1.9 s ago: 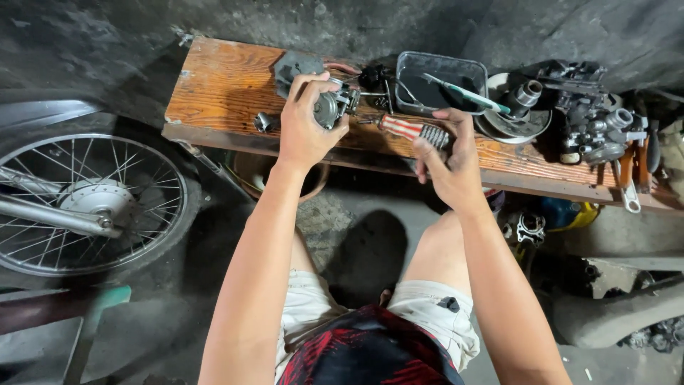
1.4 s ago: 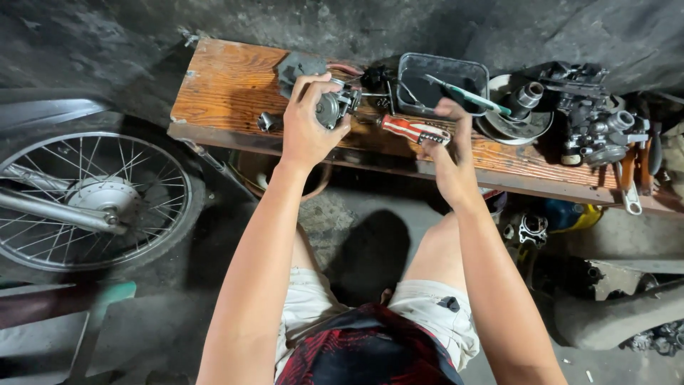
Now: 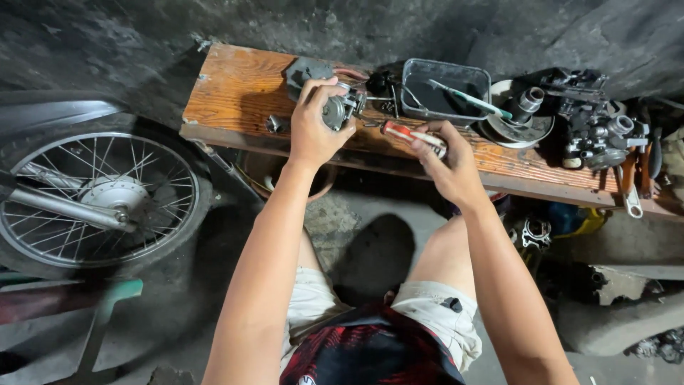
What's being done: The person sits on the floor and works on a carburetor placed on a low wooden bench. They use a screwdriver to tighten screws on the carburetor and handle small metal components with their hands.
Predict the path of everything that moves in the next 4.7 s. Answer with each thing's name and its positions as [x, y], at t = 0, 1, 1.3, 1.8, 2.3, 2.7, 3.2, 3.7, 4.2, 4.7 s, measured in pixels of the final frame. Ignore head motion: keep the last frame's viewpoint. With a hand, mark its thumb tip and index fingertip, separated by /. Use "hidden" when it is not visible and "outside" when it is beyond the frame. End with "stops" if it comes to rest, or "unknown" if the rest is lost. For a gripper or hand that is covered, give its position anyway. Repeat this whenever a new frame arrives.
screwdriver with stars-and-stripes handle: [406, 134] [404, 136] [406, 135] [402, 139] [403, 135] [404, 140] [407, 134] [402, 132] [422, 137] [450, 135]
left hand: [352, 119]/[344, 96] [351, 117]/[342, 94] [351, 117]/[343, 95] [351, 118]/[343, 95] [350, 119]/[341, 90] [349, 122]/[343, 90] [353, 118]/[344, 94] [347, 119]/[339, 90] [348, 117]/[339, 88] [360, 141]/[315, 82]
right hand: [413, 145]/[417, 132] [430, 126]/[424, 146] [422, 140]/[419, 134] [429, 127]/[419, 150] [433, 128]/[411, 145] [432, 130]/[423, 147] [427, 123]/[430, 144] [410, 137]/[410, 131] [430, 145]/[430, 135] [456, 147]/[466, 123]

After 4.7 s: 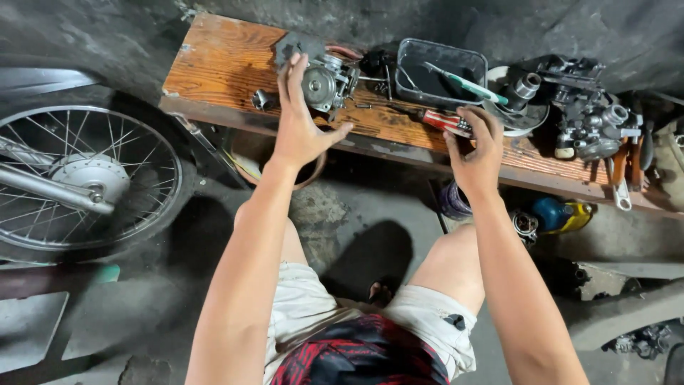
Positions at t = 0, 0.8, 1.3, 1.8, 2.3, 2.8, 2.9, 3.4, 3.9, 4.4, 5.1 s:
silver metal carburetor: [326, 83] [316, 76] [325, 79] [333, 77] [329, 70] [328, 68] [327, 68] [329, 70] [330, 71] [327, 70] [323, 75]
gray rag: [295, 49] [295, 49] [295, 49] [295, 49] [295, 49] [295, 49] [295, 49] [295, 49] [295, 49] [295, 49] [281, 50]
left hand: [351, 125]/[305, 58] [337, 109]/[294, 64] [328, 108]/[298, 66] [338, 107]/[306, 69] [343, 102]/[296, 67] [344, 100]/[297, 68] [345, 101]/[295, 68] [340, 106]/[299, 71] [341, 107]/[299, 72] [340, 103]/[298, 73] [269, 44]/[269, 40]
right hand: [448, 135]/[459, 110] [456, 143]/[463, 121] [457, 144]/[462, 123] [456, 146]/[463, 125] [461, 139]/[460, 124] [461, 139]/[460, 123] [460, 139]/[458, 123] [462, 140]/[460, 124] [461, 141]/[460, 125] [457, 142]/[457, 126] [418, 101]/[421, 77]

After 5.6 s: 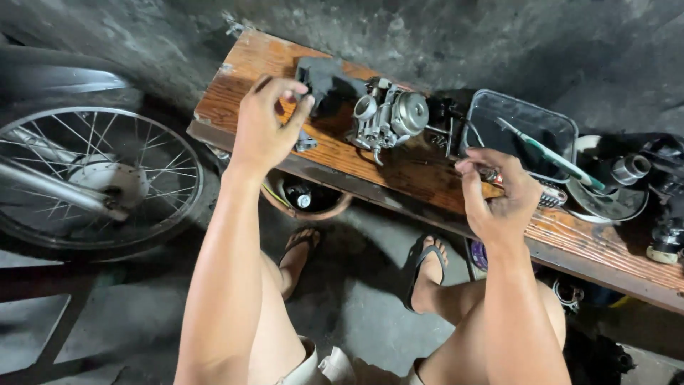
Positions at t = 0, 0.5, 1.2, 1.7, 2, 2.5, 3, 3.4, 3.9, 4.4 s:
gray rag: [324, 82] [319, 79] [319, 79] [321, 76] [313, 38] [459, 156] [485, 161] [547, 130] [548, 96] hidden
left hand: [313, 99]/[307, 91] [380, 140]/[388, 93] [377, 117]/[374, 94] [321, 96]/[318, 82] [295, 46]/[281, 31] [453, 202]/[435, 141] [447, 180]/[447, 159] [452, 151]/[463, 115] [358, 96]/[366, 88] [399, 109]/[380, 66]
right hand: [468, 163]/[466, 156] [422, 166]/[420, 145] [403, 172]/[405, 144] [413, 165]/[409, 154] [444, 156]/[448, 137] [482, 152]/[472, 137] [529, 128]/[513, 133] [525, 115]/[531, 99] [593, 71]/[586, 73] [573, 64]/[556, 97]

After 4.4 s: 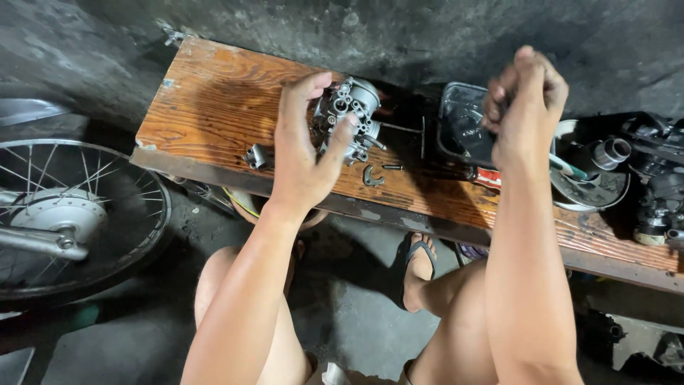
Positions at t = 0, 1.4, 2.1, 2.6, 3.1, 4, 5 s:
silver metal carburetor: [351, 118] [355, 130] [358, 128] [358, 127] [362, 132] [359, 130] [365, 132]
gray rag: hidden [400, 153] [382, 173] [380, 166] [390, 179] [403, 163] [412, 165]
left hand: [353, 120]/[327, 76] [376, 160]/[357, 115] [364, 154]/[362, 120] [365, 146]/[359, 115] [377, 166]/[369, 128] [383, 160]/[364, 120] [389, 169]/[377, 130]
right hand: [527, 53]/[515, 87] [383, 142]/[385, 134] [367, 167]/[363, 163] [370, 156]/[360, 144] [373, 171]/[369, 164] [382, 154]/[378, 145] [385, 163]/[390, 152]

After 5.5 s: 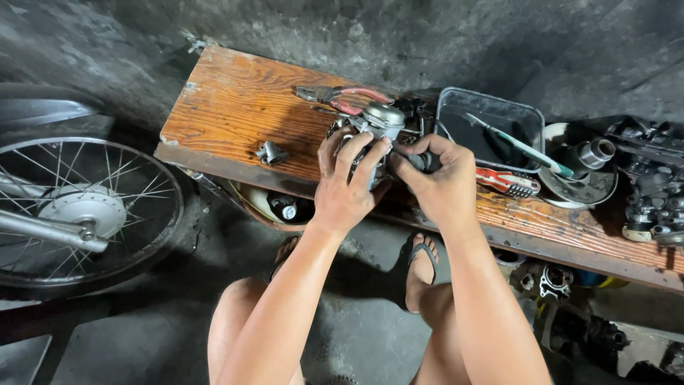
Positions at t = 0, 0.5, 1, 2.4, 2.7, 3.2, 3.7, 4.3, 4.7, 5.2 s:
silver metal carburetor: [374, 137] [373, 136] [371, 137] [364, 131] [356, 136] [355, 137] [353, 135] [352, 131] stops
gray rag: [418, 161] [436, 156] [412, 167] [385, 174] [436, 164] [404, 156] [396, 153] [432, 132] [418, 126] [417, 136]
left hand: [392, 168]/[390, 140] [392, 163]/[386, 132] [392, 169]/[383, 133] [374, 158]/[361, 125] [382, 158]/[346, 122] [375, 160]/[347, 124] [370, 157]/[346, 123] [373, 159]/[337, 110] [382, 162]/[334, 110] [363, 160]/[336, 116]
right hand: [394, 162]/[408, 162] [419, 149]/[421, 141] [397, 163]/[398, 157] [373, 171]/[372, 169] [423, 159]/[421, 163] [389, 150]/[384, 143] [379, 144]/[373, 139] [418, 123]/[421, 117] [415, 111]/[414, 106] [430, 105]/[426, 103]

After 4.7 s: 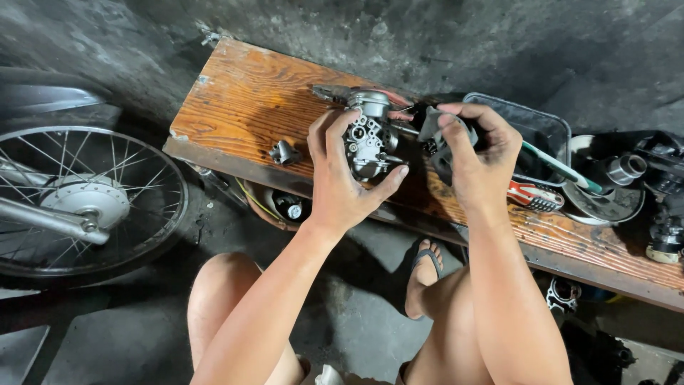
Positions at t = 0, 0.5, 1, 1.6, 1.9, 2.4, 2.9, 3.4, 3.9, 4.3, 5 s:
silver metal carburetor: [367, 136] [368, 136] [370, 127] [375, 117] [377, 117] [364, 119] stops
gray rag: [444, 135] [441, 144] [455, 146] [463, 141] [429, 127] [213, 117] [221, 125] [259, 118] [277, 124] [259, 169] [314, 247]
small metal fitting: [283, 153] [283, 153] [283, 153] [283, 153] [283, 153] [283, 153] [290, 157] hidden hidden hidden [331, 250]
left hand: [405, 170]/[360, 114] [386, 166]/[362, 121] [386, 159]/[358, 115] [394, 151]/[366, 94] [409, 182]/[377, 111] [213, 119]/[191, 98] [217, 124]/[197, 102] [257, 121]/[244, 107] [270, 125]/[260, 111] [261, 162]/[267, 159] [320, 246]/[317, 235]
right hand: [442, 119]/[441, 114] [456, 113]/[452, 112] [470, 111]/[465, 109] [488, 120]/[483, 110] [446, 155]/[455, 92] [305, 169]/[296, 153] [286, 168]/[281, 154] [289, 169]/[280, 167] [301, 174]/[294, 175] [303, 198]/[300, 193] [351, 237]/[344, 232]

